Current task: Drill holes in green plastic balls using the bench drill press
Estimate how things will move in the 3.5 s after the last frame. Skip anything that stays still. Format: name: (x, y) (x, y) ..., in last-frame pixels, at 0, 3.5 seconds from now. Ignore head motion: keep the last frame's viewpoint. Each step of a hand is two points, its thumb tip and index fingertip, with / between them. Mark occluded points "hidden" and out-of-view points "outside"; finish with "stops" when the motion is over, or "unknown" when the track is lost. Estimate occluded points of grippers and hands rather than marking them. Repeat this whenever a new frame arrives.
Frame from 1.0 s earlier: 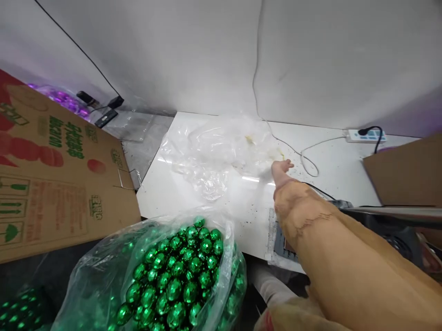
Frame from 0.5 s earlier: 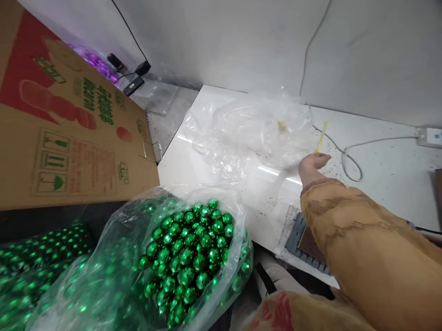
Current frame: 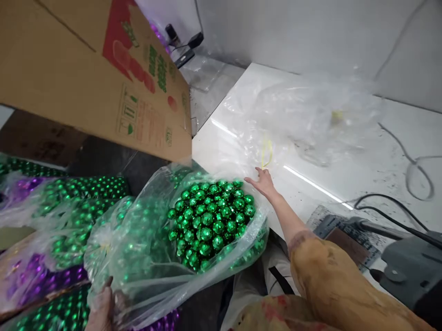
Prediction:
clear bag of green plastic balls: (190, 234) outside
yellow tie strip: (264, 154) outside
right hand: (243, 180)/(254, 169) outside

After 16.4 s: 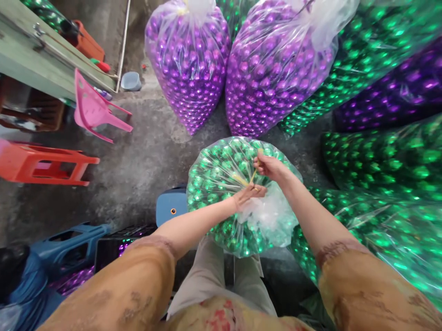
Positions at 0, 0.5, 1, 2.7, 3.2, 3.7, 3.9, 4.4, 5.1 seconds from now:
clear bag of green plastic balls: (238, 195) (244, 197) (252, 200) (241, 198) stops
yellow tie strip: (253, 175) (260, 223) (250, 179) (244, 177) (247, 177) (241, 180) (244, 180) (244, 180) (245, 185)
right hand: (257, 149)/(255, 163) (257, 233)/(255, 243) (253, 166)/(246, 177) (242, 176)/(235, 179) (246, 177)/(237, 185) (238, 181)/(234, 189) (240, 181)/(235, 189) (241, 179)/(240, 184) (244, 197)/(247, 195)

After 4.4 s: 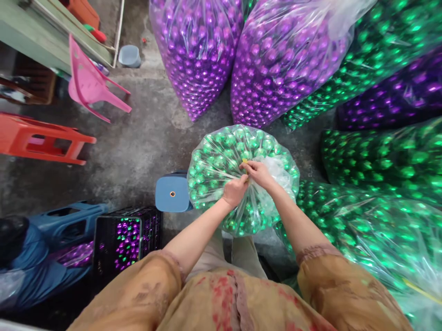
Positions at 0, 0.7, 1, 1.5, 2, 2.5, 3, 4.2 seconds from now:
yellow tie strip: (244, 165) (245, 170) (244, 169) (245, 181) (242, 178) (252, 174) (253, 172) (255, 175)
left hand: (246, 182)/(247, 179) (245, 176)/(244, 182) (246, 173)/(243, 180) (247, 193)/(251, 192) (257, 193)/(255, 197) (253, 177)/(253, 181) (254, 179)/(253, 182) (251, 180)/(254, 184)
right hand: (242, 164)/(241, 169) (244, 180)/(247, 179) (248, 178)/(250, 183) (256, 173)/(257, 176) (255, 170)/(258, 174) (255, 168)/(257, 173) (256, 175)/(249, 170) (258, 178)/(253, 178)

